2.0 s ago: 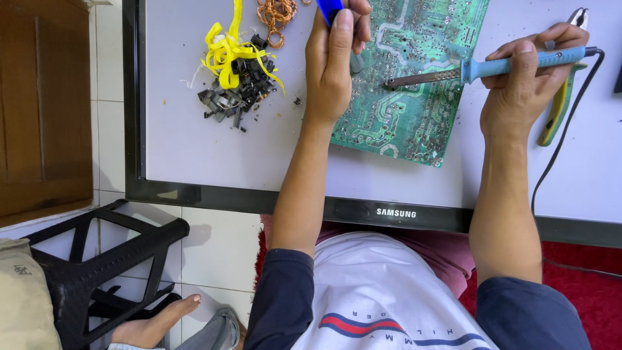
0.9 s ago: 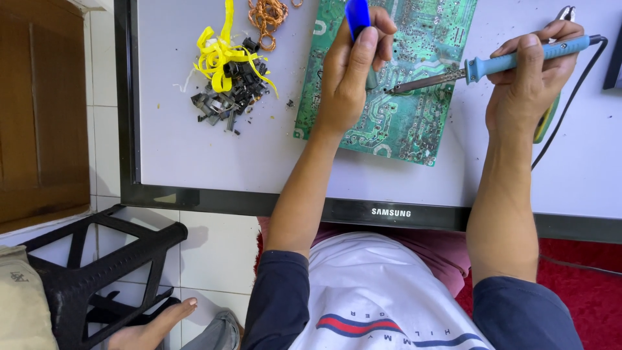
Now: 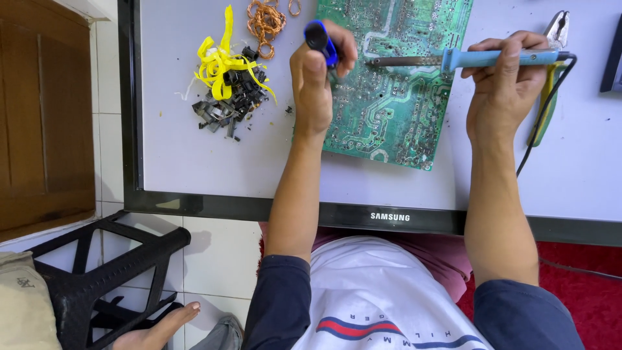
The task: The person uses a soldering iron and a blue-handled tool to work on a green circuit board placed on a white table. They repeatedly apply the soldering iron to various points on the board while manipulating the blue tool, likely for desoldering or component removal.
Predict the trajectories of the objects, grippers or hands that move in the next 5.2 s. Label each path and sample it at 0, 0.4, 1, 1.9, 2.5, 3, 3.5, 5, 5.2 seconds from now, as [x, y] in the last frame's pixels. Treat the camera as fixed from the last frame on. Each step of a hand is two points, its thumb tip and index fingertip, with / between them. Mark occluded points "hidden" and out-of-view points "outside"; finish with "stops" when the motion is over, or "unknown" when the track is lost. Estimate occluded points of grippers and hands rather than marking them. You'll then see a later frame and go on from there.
light blue soldering iron: [463, 59] [454, 58] [445, 64] [439, 74] [426, 71] [455, 78] [455, 78] [459, 65] [462, 65]
dark blue desoldering pump: [327, 52] [325, 48] [321, 34] [313, 19] [314, 17] [326, 20] [340, 13] [334, 25] [339, 27]
left hand: [316, 57]/[355, 58] [321, 38]/[350, 54] [327, 32]/[347, 29] [310, 8]/[331, 9] [312, 5]/[331, 3] [324, 10]/[344, 9] [364, 13]/outside [343, 19]/[361, 12] [349, 20]/[367, 14]
right hand: [513, 41]/[512, 45] [505, 47]/[495, 49] [478, 60]/[480, 58] [469, 72]/[471, 72] [454, 70]/[453, 70] [495, 68]/[492, 76] [502, 63]/[496, 72] [504, 55]/[499, 63] [506, 54]/[501, 64]

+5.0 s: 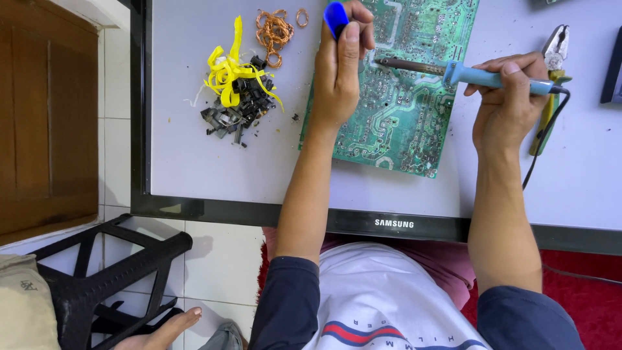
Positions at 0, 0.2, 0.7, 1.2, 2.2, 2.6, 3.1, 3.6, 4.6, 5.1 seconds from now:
light blue soldering iron: [463, 75] [466, 75] [460, 75] [463, 72] [441, 93] [396, 118] [437, 91] [453, 83] [462, 76] [458, 77]
right hand: [507, 66]/[502, 74] [509, 65]/[504, 75] [503, 65]/[499, 74] [510, 62]/[505, 72] [472, 91]/[464, 99] [395, 143]/[404, 141] [462, 91]/[452, 104] [495, 76]/[484, 89] [508, 74]/[495, 84] [504, 73]/[490, 82]

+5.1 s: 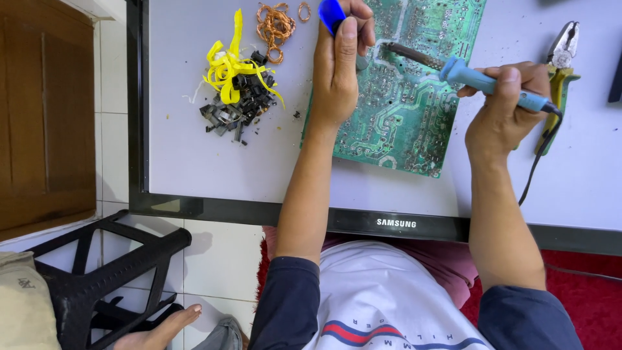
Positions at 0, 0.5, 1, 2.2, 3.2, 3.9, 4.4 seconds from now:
dark blue desoldering pump: [343, 35] [342, 35] [341, 34] [341, 34] [341, 33] [338, 34] [345, 17]
left hand: [349, 26]/[369, 19] [349, 27]/[369, 20] [347, 26]/[368, 17] [347, 26]/[367, 20] [347, 25]/[367, 17] [343, 26]/[365, 18] outside/[364, 12]
right hand: [511, 71]/[497, 80] [516, 70]/[502, 85] [511, 68]/[500, 83] [522, 65]/[510, 77] [511, 69]/[497, 80] [516, 60]/[503, 72] [505, 72]/[494, 73]

